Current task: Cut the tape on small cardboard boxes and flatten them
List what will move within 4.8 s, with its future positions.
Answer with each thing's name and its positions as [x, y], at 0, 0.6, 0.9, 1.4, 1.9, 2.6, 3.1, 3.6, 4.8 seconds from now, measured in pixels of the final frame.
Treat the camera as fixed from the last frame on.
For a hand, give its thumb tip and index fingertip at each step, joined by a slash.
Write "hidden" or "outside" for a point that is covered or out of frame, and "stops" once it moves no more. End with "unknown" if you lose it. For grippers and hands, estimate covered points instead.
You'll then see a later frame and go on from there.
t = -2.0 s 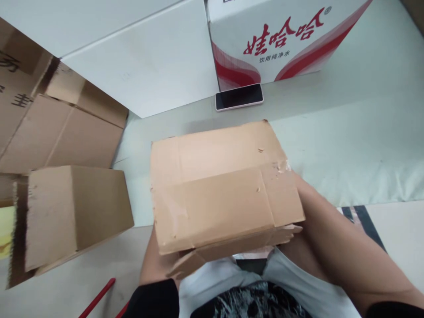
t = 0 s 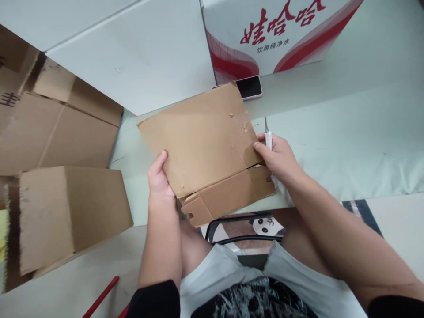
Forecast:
small brown cardboard box: [205, 150] [206, 151] [207, 153] [207, 155] [206, 156] [207, 156] [206, 156] [208, 160] [210, 161]
white utility knife: [268, 140] [268, 139] [266, 141] [265, 143] [264, 144] [264, 144] [263, 144] [261, 146] [261, 147]
right hand: [253, 145]/[254, 146] [254, 145]/[253, 146] [253, 147]/[254, 146] [252, 148]/[256, 150] [252, 148]/[256, 149] [252, 147]/[255, 150] [251, 148]/[255, 150] [250, 150]/[258, 153] [249, 151]/[258, 153]

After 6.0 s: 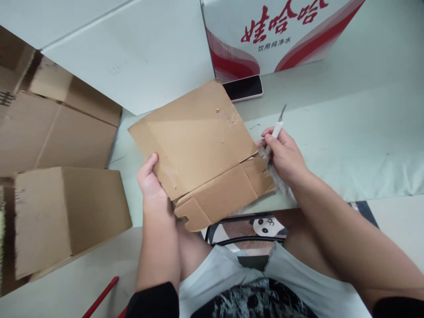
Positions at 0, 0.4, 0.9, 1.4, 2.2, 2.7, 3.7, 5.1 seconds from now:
small brown cardboard box: [199, 152] [189, 149] [192, 133] [200, 147] [198, 147] [202, 147] [205, 148] [206, 138]
white utility knife: [277, 129] [286, 128] [277, 135] [279, 136] [279, 135] [281, 134] [281, 134] [287, 133]
left hand: [158, 154]/[160, 150] [143, 156]/[148, 145] [150, 156]/[151, 144] [145, 150]/[143, 148] [137, 156]/[140, 151] [138, 158]/[142, 150] [143, 158]/[147, 150] [160, 151]/[152, 145]
right hand: [263, 136]/[262, 138] [268, 132]/[268, 131] [258, 139]/[261, 136] [261, 141]/[265, 140] [262, 141]/[266, 138] [265, 140]/[270, 141] [264, 141]/[265, 140] [262, 135]/[267, 141]

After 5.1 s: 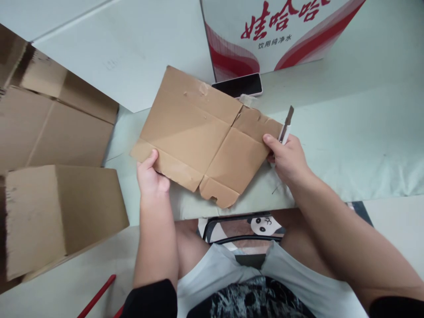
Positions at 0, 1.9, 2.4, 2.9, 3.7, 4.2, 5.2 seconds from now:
small brown cardboard box: [204, 137] hidden outside outside stops
white utility knife: [286, 133] hidden outside [281, 68] [102, 177] [127, 175] [88, 164]
small brown cardboard box: [63, 216] [63, 216] [63, 216] [63, 216] [63, 216] [39, 237] [178, 165]
left hand: [157, 150]/[149, 144] [155, 152]/[154, 157] [166, 150]/[166, 154] [133, 168]/[139, 172] [112, 178]/[110, 182] [139, 179]/[132, 187] [114, 172]/[125, 178]
right hand: [261, 135]/[265, 140] outside outside unknown

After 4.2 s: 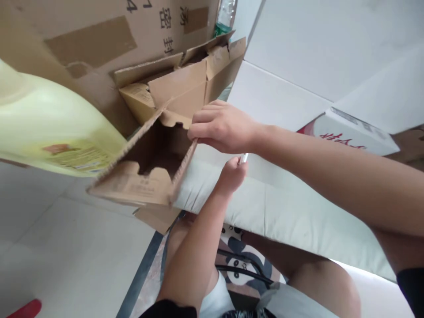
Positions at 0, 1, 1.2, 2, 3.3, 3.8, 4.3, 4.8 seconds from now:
white utility knife: [244, 159] [302, 146] [322, 150] [366, 196] [362, 200] [423, 225] outside outside
small brown cardboard box: [151, 161] [286, 177] [287, 179] [320, 187] [291, 189] [316, 202] [316, 202] [295, 193]
left hand: [248, 167]/[243, 169] [289, 159]/[265, 164] [301, 168]/[270, 168] [319, 197]/[311, 197] [280, 164]/[273, 157] [304, 186]/[301, 177] [306, 187]/[303, 178] [298, 175]/[290, 167]
right hand: [196, 136]/[194, 142] [356, 198]/[320, 184] [328, 187]/[324, 175] [314, 211]/[315, 196] [332, 197]/[344, 189] [380, 217]/[363, 210] [354, 216]/[357, 218] [378, 231]/[368, 221]

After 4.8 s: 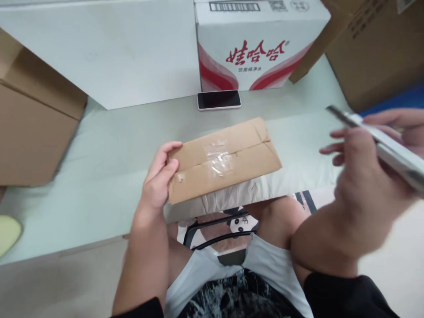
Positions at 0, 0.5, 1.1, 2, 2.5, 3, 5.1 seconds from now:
white utility knife: [381, 143] [250, 148] [248, 158] stops
small brown cardboard box: [222, 161] [184, 133] [198, 129] [195, 134] [195, 161] [180, 134] [330, 66]
left hand: [178, 158]/[179, 145] [147, 152]/[139, 145] [166, 159]/[160, 157] [153, 174]/[154, 159] unknown
right hand: [288, 174]/[277, 166] [258, 147]/[247, 136] [211, 166]/[211, 148] [243, 135]/[238, 138] [247, 136]/[240, 142] [247, 143]/[243, 126] [349, 76]/[362, 53]

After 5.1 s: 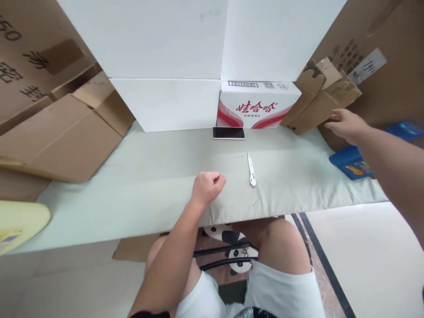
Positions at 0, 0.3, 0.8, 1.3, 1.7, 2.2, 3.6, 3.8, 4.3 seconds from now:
white utility knife: [251, 170] [251, 170] [251, 170] [251, 170] [251, 170] [251, 170] [250, 156] [257, 158] [254, 170]
small brown cardboard box: [63, 141] [63, 141] [63, 141] [64, 149] [199, 183] [213, 196] [218, 186] stops
left hand: [220, 177]/[210, 186] [209, 174]/[199, 183] [161, 171]/[153, 188] [85, 191]/[83, 213] [59, 189]/[68, 189] [185, 153]/[182, 165] [197, 157]/[204, 151] stops
right hand: [320, 124]/[326, 111] [285, 130]/[282, 120] [133, 148]/[119, 143] [65, 144]/[63, 152] [200, 182]/[208, 192] [252, 207]/[247, 203] [242, 168]/[241, 162] [248, 168]/[245, 162] [253, 170]/[253, 164]

